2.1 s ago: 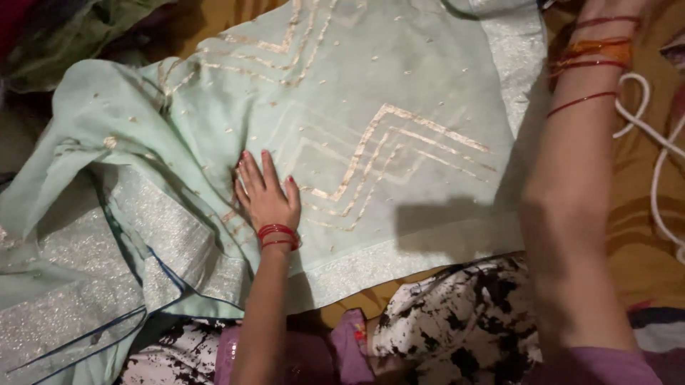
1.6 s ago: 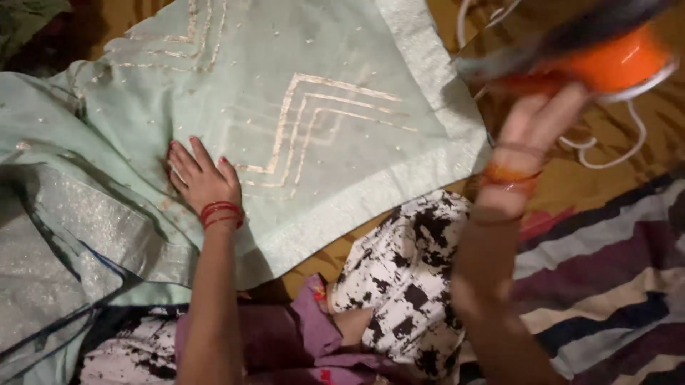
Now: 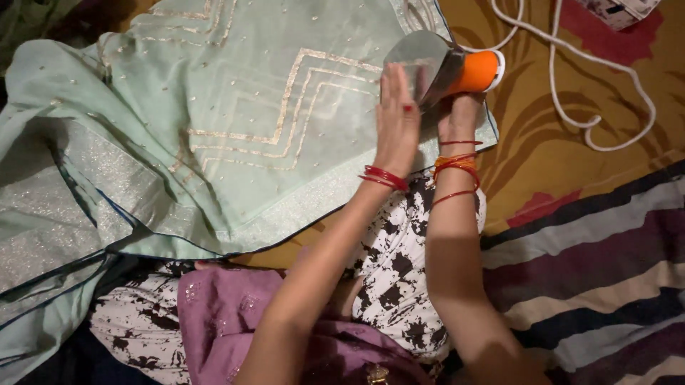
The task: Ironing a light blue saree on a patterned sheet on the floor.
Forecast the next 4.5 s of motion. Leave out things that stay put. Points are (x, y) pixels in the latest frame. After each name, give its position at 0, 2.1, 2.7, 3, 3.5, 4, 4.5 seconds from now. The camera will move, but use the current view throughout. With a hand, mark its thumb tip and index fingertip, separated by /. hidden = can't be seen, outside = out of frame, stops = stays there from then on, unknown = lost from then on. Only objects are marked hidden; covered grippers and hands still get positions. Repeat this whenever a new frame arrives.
orange and white electric iron: (441, 73) (524, 64) (512, 52) (512, 54) (504, 56) stops
left hand: (404, 102)/(387, 63) outside (500, 13)/outside (534, 43)/outside (529, 49)/(536, 9) (528, 51)/(529, 12) (516, 51)/(515, 7)
right hand: (469, 71)/(468, 62) (541, 52)/(547, 41) (514, 56)/(543, 55) (510, 62)/(539, 61) (499, 61)/(526, 65) (506, 59)/(528, 64) (510, 60)/(536, 61)

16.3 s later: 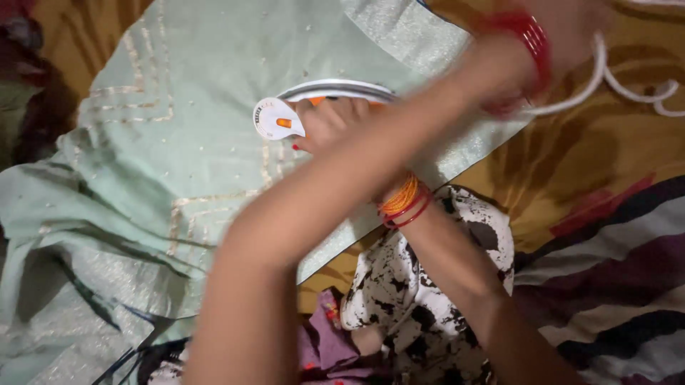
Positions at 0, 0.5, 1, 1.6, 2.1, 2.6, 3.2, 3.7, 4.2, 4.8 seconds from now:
orange and white electric iron: (326, 112) (314, 124) (347, 178) (330, 185) (334, 238) (305, 236) (292, 272) (313, 217) (244, 263) (277, 261)
left hand: (590, 29)/(604, 16) (421, 190)/(440, 160) (242, 246)/(205, 227) (232, 255)/(194, 242) (217, 262)/(171, 259) (242, 267)/(171, 245) (250, 257)/(175, 228) unknown
right hand: (302, 136)/(309, 110) (276, 121)/(298, 89) (322, 173)/(329, 144) (316, 183)/(324, 162) (320, 259)/(320, 214) (289, 249)/(289, 211) (287, 296)/(269, 254) (321, 251)/(303, 201) (254, 297)/(239, 257) (288, 292)/(278, 251)

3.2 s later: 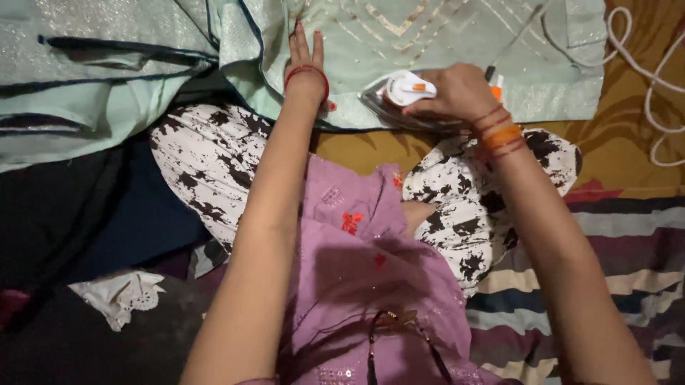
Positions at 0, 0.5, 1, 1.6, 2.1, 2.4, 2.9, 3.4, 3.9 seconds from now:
orange and white electric iron: (426, 98) (464, 77) (389, 70) (403, 94) (413, 76) (421, 49) (387, 25) (382, 10) (397, 10)
right hand: (406, 114)/(414, 77) (448, 106)/(457, 68) (368, 104)/(380, 68) (390, 124)/(403, 92) (388, 95)/(402, 60) (400, 38)/(434, 33) (374, 4)/outside outside outside

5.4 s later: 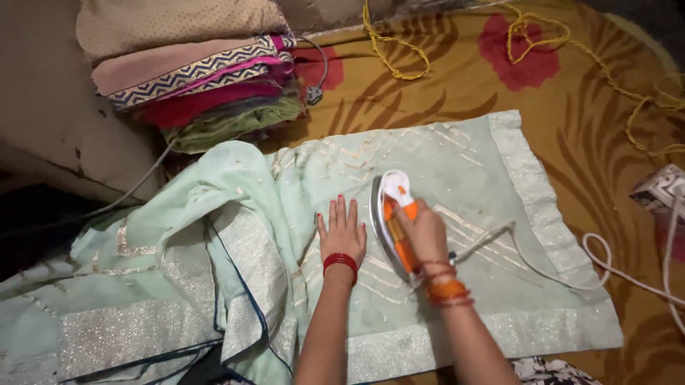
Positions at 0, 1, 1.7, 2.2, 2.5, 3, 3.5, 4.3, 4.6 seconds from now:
orange and white electric iron: (399, 227) (422, 212) (438, 247) (465, 270) (484, 272) (477, 261) (524, 297) (564, 327) (545, 320)
left hand: (360, 227)/(351, 201) (359, 222)/(348, 196) (367, 224)/(355, 198) (394, 286)/(374, 257) (403, 305)/(383, 271) (404, 303)/(383, 269) (403, 302)/(385, 268) (392, 299)/(373, 269) (391, 301)/(372, 270)
right hand: (395, 207)/(408, 209) (423, 193)/(439, 193) (439, 230)/(455, 228) (464, 253)/(478, 247) (484, 255)/(499, 247) (477, 243)/(494, 234) (532, 292)/(539, 273) (575, 331)/(569, 305) (559, 322)/(554, 301)

